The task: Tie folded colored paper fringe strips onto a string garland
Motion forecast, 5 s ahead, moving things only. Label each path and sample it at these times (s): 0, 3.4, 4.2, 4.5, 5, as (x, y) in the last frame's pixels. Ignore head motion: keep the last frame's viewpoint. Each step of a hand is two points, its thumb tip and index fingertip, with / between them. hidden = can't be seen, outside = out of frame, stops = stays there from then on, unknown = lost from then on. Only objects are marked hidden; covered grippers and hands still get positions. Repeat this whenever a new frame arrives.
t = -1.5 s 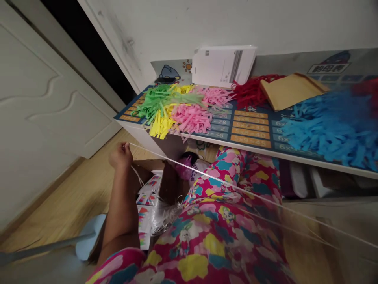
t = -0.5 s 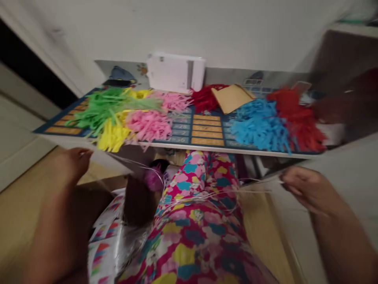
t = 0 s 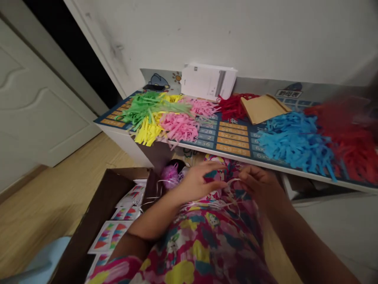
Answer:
orange paper fringe strip: hidden (357, 70) (232, 136) (234, 135) (226, 140)
left hand: (222, 179)/(220, 170) (244, 134)/(246, 131) (210, 139)/(217, 130) (246, 154)/(245, 153) (216, 152)/(221, 149)
right hand: (241, 172)/(245, 183) outside (244, 139)/(239, 139) (248, 135)/(242, 135) (236, 147)/(231, 146)

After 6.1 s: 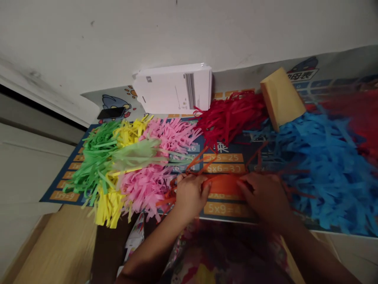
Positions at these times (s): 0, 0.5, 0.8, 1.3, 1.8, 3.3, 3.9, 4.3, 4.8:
left hand: (208, 182)/(207, 184) (208, 178)/(205, 186) (208, 178)/(205, 184) (216, 191)/(214, 190) (216, 186)/(213, 188) (209, 184)/(206, 188) (211, 185)/(213, 182) (220, 187)/(215, 189) (212, 190)/(212, 189)
right hand: (239, 181)/(239, 184) (236, 178)/(240, 186) (235, 177)/(241, 185) (243, 194)/(235, 186) (233, 184)/(229, 184) (241, 182)/(245, 187) (241, 182)/(240, 183) (232, 181)/(233, 185) (244, 186)/(243, 189)

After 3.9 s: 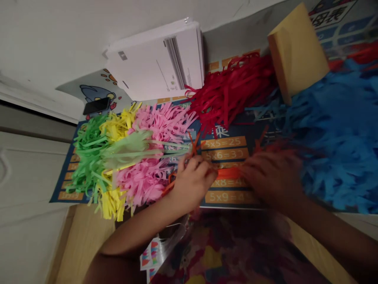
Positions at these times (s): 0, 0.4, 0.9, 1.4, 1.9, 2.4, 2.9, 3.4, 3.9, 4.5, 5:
orange paper fringe strip: (229, 172) (228, 172) (228, 174) (228, 174) (231, 175) (229, 172) (231, 176) (233, 176) (236, 177) (258, 260) (234, 221)
left hand: (211, 174)/(212, 171) (220, 176)/(215, 178) (212, 180)/(212, 179) (211, 175)/(210, 177) (219, 177)/(222, 177) (227, 177)/(224, 175) (215, 179)/(213, 179) (219, 178)/(221, 177) (231, 185)/(233, 184) (253, 230)/(257, 227) (238, 201)/(242, 202)
right hand: (243, 169)/(243, 170) (233, 169)/(235, 172) (246, 173)/(246, 175) (243, 168)/(246, 171) (243, 171)/(241, 175) (236, 173)/(235, 174) (249, 172)/(249, 174) (245, 170)/(242, 173) (241, 185)/(240, 187) (255, 226)/(256, 215) (249, 179)/(250, 178)

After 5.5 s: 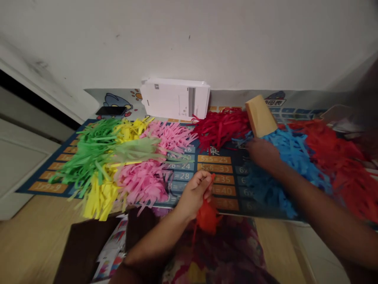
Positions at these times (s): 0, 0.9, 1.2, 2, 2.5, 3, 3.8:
orange paper fringe strip: (207, 213) (211, 215) (214, 202) (219, 222) (229, 217) (231, 235) (234, 238)
left hand: (215, 177)/(209, 182) (221, 192)/(223, 193) (221, 195)/(224, 189) (223, 204)/(230, 207) (233, 218)/(233, 218) (243, 248)/(242, 252) (243, 245)/(240, 249)
right hand: (247, 151)/(245, 154) (226, 191)/(222, 192) (226, 193)/(224, 192) (232, 203)/(228, 204) (247, 220)/(243, 216) (269, 253)/(264, 256) outside

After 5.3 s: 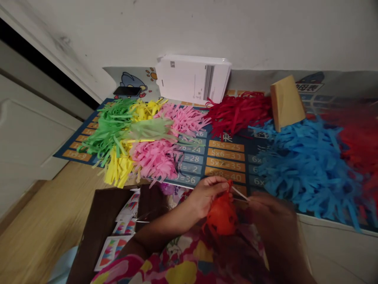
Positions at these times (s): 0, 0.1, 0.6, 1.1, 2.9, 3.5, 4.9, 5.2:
orange paper fringe strip: (222, 215) (223, 214) (225, 217) (231, 201) hidden hidden hidden hidden
tan paper envelope: (287, 102) (287, 102) (287, 102) (287, 102) (287, 102) (309, 89) (307, 103) (318, 108)
left hand: (230, 186)/(226, 184) (231, 186)/(227, 184) (234, 187)/(231, 186) (237, 199)/(235, 197) (267, 158)/(271, 155) (290, 74)/(284, 62) (287, 111)/(300, 93) (295, 118)/(309, 107)
right hand: (245, 199)/(243, 202) (247, 198)/(245, 200) (250, 199)/(249, 203) (238, 197)/(230, 188) (317, 144)/(310, 141) (316, 138)/(308, 137) (306, 130)/(300, 132) (308, 133)/(303, 131)

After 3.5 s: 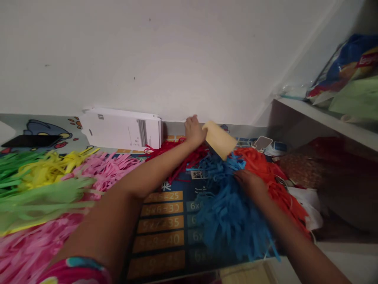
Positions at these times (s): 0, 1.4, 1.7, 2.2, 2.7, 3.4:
tan paper envelope: (220, 140) (225, 147) (229, 153) (224, 151) stops
blue paper fringe strip: hidden hidden hidden (231, 176) (236, 169) (238, 168)
left hand: (205, 131)/(199, 122) (214, 154)/(218, 140) (217, 162)/(223, 152) (225, 170)/(221, 172) (229, 175)/(232, 171) (229, 180)/(230, 178)
right hand: (236, 175)/(232, 174) (230, 168)/(227, 169) (232, 170)/(229, 169) (230, 170)/(233, 173) (241, 171)/(243, 172) (256, 166)/(257, 166)

